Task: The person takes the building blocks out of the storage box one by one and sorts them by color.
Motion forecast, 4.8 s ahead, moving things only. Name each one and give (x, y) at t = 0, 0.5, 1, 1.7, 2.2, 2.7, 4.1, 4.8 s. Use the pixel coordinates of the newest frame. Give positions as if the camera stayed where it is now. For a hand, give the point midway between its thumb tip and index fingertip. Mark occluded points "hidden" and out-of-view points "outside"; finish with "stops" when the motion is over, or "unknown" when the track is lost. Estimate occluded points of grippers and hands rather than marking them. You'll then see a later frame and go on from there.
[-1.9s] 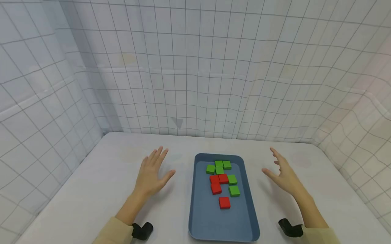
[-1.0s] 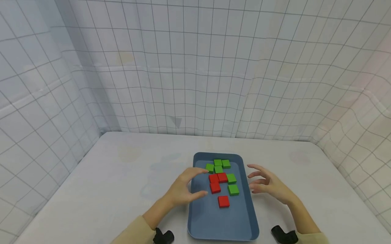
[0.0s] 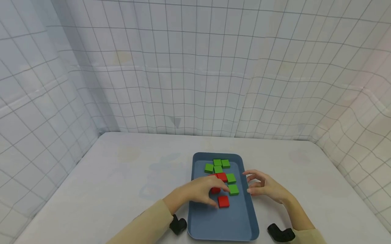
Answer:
red square block: (224, 201) (224, 201) (224, 203) (224, 204) (225, 197) (218, 183) (182, 162) (180, 165)
left hand: (217, 199) (218, 198) (217, 201) (216, 201) (217, 196) (209, 183) (174, 162) (173, 165)

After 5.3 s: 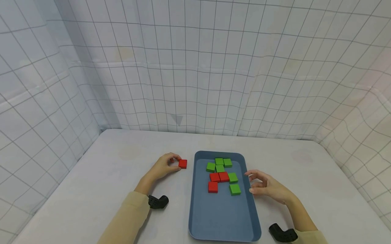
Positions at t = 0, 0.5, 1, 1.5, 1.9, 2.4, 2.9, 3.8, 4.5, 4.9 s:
red square block: (213, 187) (213, 187) (213, 187) (213, 187) (213, 187) (213, 186) (213, 186) (212, 183) (203, 171) (191, 164)
left hand: (175, 164) (177, 160) (194, 169) (203, 180) (205, 186) (206, 188) (205, 188) (205, 182) (197, 172) (184, 165)

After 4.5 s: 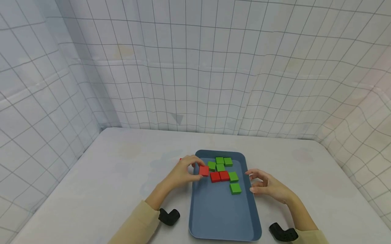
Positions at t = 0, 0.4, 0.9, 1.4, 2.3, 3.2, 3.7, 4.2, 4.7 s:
red square block: (204, 171) (191, 163) (179, 161) (174, 160) stops
left hand: (197, 171) (185, 164) (172, 161) (168, 160) (167, 162) (168, 158) (184, 158) (199, 168) (207, 173)

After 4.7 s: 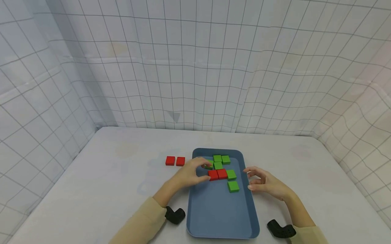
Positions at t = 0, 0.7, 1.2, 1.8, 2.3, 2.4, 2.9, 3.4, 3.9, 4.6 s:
red square block: (213, 175) (213, 175) (213, 175) (213, 175) (214, 173) (214, 173) (204, 167) (189, 163) (171, 160) (159, 160)
left hand: (205, 172) (206, 175) (206, 176) (206, 175) (207, 173) (206, 173) (197, 168) (181, 163) (165, 161) (152, 160)

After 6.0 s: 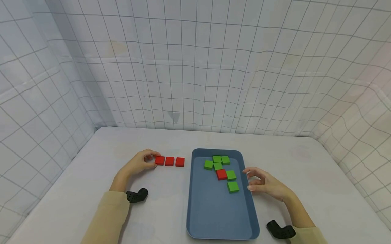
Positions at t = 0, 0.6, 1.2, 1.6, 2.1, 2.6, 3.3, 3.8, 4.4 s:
left hand: (152, 160) (167, 154) (195, 162) (207, 170) (212, 175) (213, 174) (217, 176) (216, 178) (214, 181)

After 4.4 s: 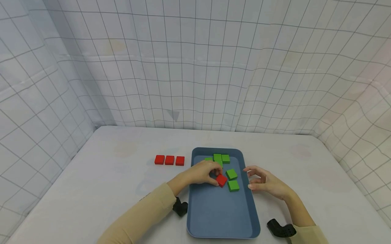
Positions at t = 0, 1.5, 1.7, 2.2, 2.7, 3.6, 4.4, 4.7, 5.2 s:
red square block: (221, 180) (200, 164) (190, 162) (166, 157) (150, 156) stops
left hand: (214, 180) (192, 165) (183, 163) (159, 158) (142, 157) (143, 158) (142, 157) (151, 154) (179, 160)

